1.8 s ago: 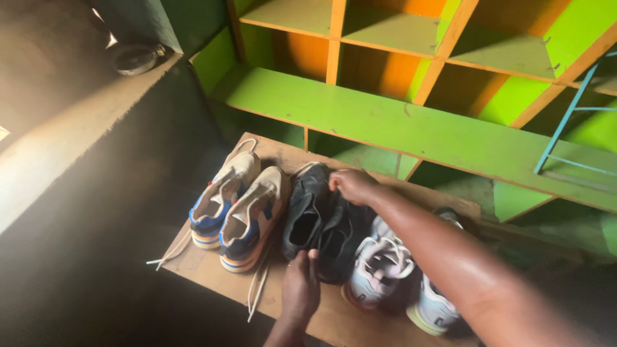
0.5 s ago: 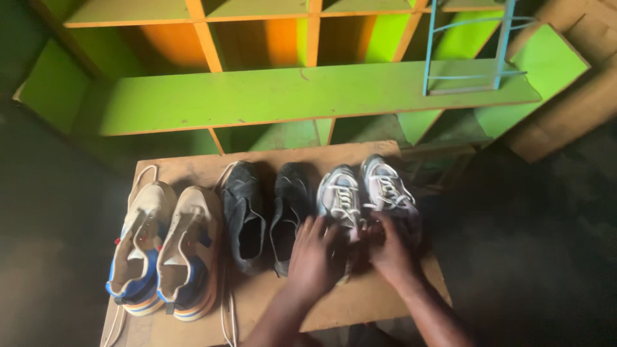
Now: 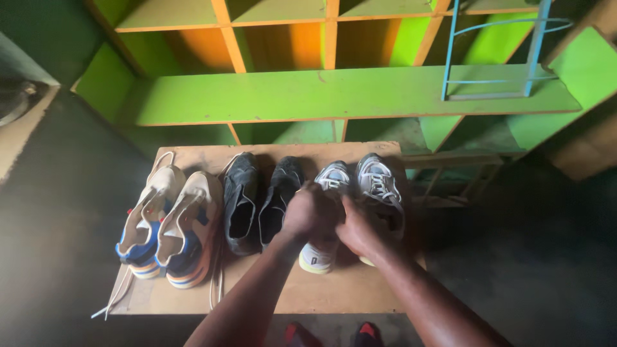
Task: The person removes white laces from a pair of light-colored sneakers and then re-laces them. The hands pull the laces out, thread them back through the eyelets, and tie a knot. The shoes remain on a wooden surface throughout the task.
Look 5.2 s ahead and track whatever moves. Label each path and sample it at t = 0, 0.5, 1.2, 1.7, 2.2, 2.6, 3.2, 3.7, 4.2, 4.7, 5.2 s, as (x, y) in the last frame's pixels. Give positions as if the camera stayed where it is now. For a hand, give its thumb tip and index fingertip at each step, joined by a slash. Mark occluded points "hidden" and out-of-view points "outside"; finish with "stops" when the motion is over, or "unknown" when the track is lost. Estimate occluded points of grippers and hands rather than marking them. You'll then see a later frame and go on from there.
white shoelace: (331, 186) (321, 197) (297, 198) (292, 204) (317, 197) (312, 190) (292, 183) (278, 186) (288, 193) (291, 192) (280, 195)
light grey and lilac sneaker: (324, 220) (318, 227) (296, 223) (295, 225) (300, 227) (300, 226) (290, 229) (290, 229) (290, 226) (293, 226) (286, 226)
left hand: (329, 226)/(323, 214) (292, 184)/(296, 191) (289, 223)/(282, 207) (290, 219)/(284, 216) (318, 226)/(319, 198) (310, 216)/(308, 204) (277, 183)/(267, 179) (276, 185)/(288, 214) (294, 217)/(265, 171) (291, 210)/(281, 191) (287, 209)/(279, 202)
right hand: (342, 226)/(344, 198) (331, 228)/(322, 208) (315, 218)/(314, 217) (307, 212)/(304, 206) (327, 218)/(339, 188) (326, 216)/(323, 192) (306, 195)/(311, 194) (292, 191)/(294, 181) (313, 211)/(310, 205) (316, 205)/(312, 201) (302, 207)/(296, 202)

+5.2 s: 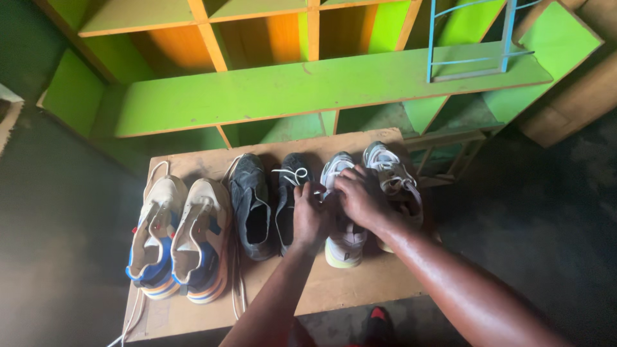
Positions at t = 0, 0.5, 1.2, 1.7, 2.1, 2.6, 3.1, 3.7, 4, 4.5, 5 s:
white shoelace: (320, 185) (325, 183) (344, 167) (338, 170) (331, 167) (329, 157) (319, 174) (325, 169) (340, 169) (370, 158) (357, 158)
left hand: (334, 197)/(323, 191) (330, 199)/(322, 193) (355, 179)/(352, 174) (350, 184)/(345, 175) (324, 148)/(332, 158) (343, 183)/(349, 178) (338, 189)/(309, 164) (335, 190)/(328, 196) (335, 188)/(322, 194) (345, 204)/(331, 170) (348, 177)/(334, 164)
right hand: (344, 194)/(339, 189) (340, 196)/(335, 188) (365, 177)/(369, 161) (344, 161)/(347, 162) (345, 178)/(345, 175) (342, 156)/(341, 159) (361, 187)/(349, 179) (351, 178)/(348, 174) (367, 157)/(366, 141) (404, 124)/(406, 129) (360, 191)/(358, 169)

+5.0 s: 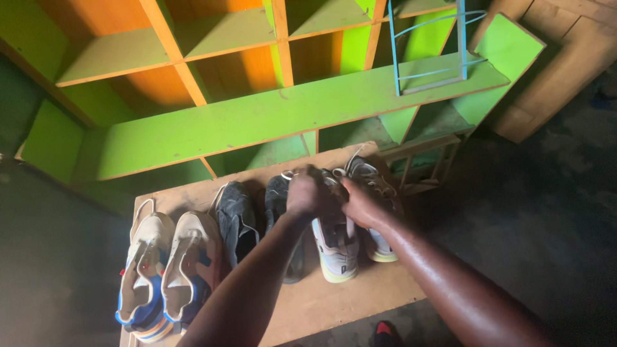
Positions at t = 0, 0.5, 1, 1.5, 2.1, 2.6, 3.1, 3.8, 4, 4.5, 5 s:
white shoelace: (337, 174) (324, 178) (321, 170) (313, 157) (300, 176) (312, 189) (328, 179) (344, 173) (329, 175) (324, 182) (318, 173)
left hand: (331, 193)/(317, 182) (316, 174)/(314, 171) (324, 170)/(331, 177) (334, 191)/(336, 188) (299, 178)/(296, 176) (319, 202)/(307, 207) (329, 218)/(307, 191) (336, 219)/(328, 178) (342, 204)/(340, 174) (315, 184)/(316, 181) (331, 185)/(324, 176)
right hand: (344, 205)/(339, 185) (338, 183)/(333, 173) (330, 168)/(325, 169) (327, 164)/(325, 166) (333, 198)/(327, 189) (333, 187)/(328, 176) (366, 149)/(366, 146) (365, 154)/(368, 156) (346, 188)/(347, 174) (343, 199)/(330, 179) (323, 168)/(328, 169)

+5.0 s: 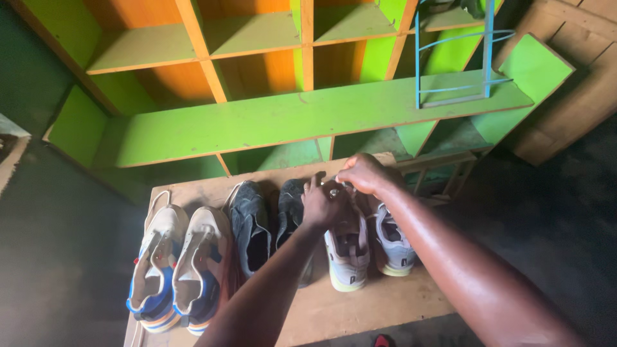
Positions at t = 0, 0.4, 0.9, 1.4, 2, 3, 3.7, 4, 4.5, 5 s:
white shoelace: (334, 183) (334, 178) (338, 158) (311, 194) (313, 194) (338, 191) (377, 160) (369, 171) (357, 178) (337, 176)
left hand: (347, 196)/(340, 187) (323, 173)/(332, 164) (339, 175)/(347, 178) (297, 170)/(299, 171) (332, 215)/(327, 224) (331, 226)/(332, 214) (352, 201)/(343, 185) (346, 202)/(347, 192) (334, 185)/(332, 183) (344, 202)/(344, 190)
right hand: (339, 179)/(345, 180) (343, 191)/(346, 191) (347, 173)/(343, 166) (344, 201)/(337, 193) (340, 201)/(333, 194) (378, 149)/(375, 151) (362, 177)/(361, 173) (358, 195)/(356, 188) (346, 194)/(345, 190) (343, 182)/(338, 179)

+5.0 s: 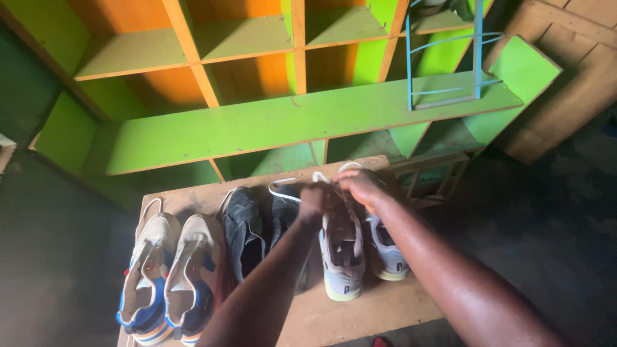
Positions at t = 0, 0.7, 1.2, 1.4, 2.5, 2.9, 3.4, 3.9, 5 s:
white shoelace: (330, 178) (329, 167) (321, 197) (304, 205) (341, 188) (326, 194) (387, 190) (342, 188) (344, 162)
left hand: (337, 205)/(337, 193) (334, 176)/(338, 183) (333, 189)/(328, 178) (279, 163)/(290, 167) (323, 216)/(318, 219) (324, 213)/(318, 218) (339, 203)/(334, 178) (326, 187)/(336, 174) (345, 200)/(348, 194)
right hand: (335, 184)/(331, 182) (323, 153)/(324, 157) (335, 207)/(336, 197) (341, 207)/(339, 198) (366, 158)/(368, 155) (340, 176)/(341, 176) (401, 177)/(396, 171) (351, 194)/(354, 186) (347, 150)/(344, 155)

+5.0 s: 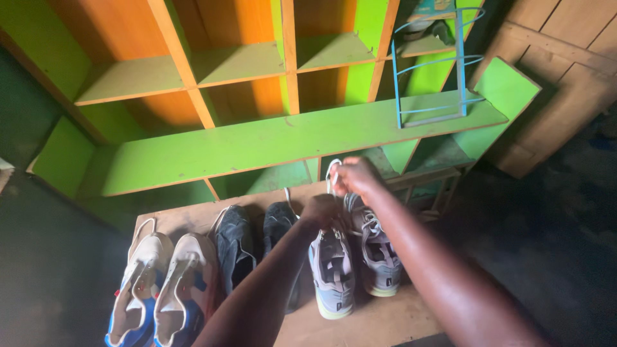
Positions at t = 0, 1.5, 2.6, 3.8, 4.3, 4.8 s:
white shoelace: (332, 179) (305, 199) (308, 178) (309, 168) (286, 171) (265, 174)
light grey and lilac sneaker: (332, 262) (329, 260) (327, 261) (329, 267) (325, 301) (325, 301)
left hand: (336, 217)/(338, 211) (314, 209)/(315, 208) (295, 173)/(303, 173) (292, 92)/(298, 96) (268, 49)/(285, 44) (315, 249)/(336, 248)
right hand: (334, 167)/(332, 172) (308, 198)/(310, 199) (311, 203)/(313, 203) (307, 196)/(306, 202) (353, 198)/(317, 142) (259, 116)/(253, 118)

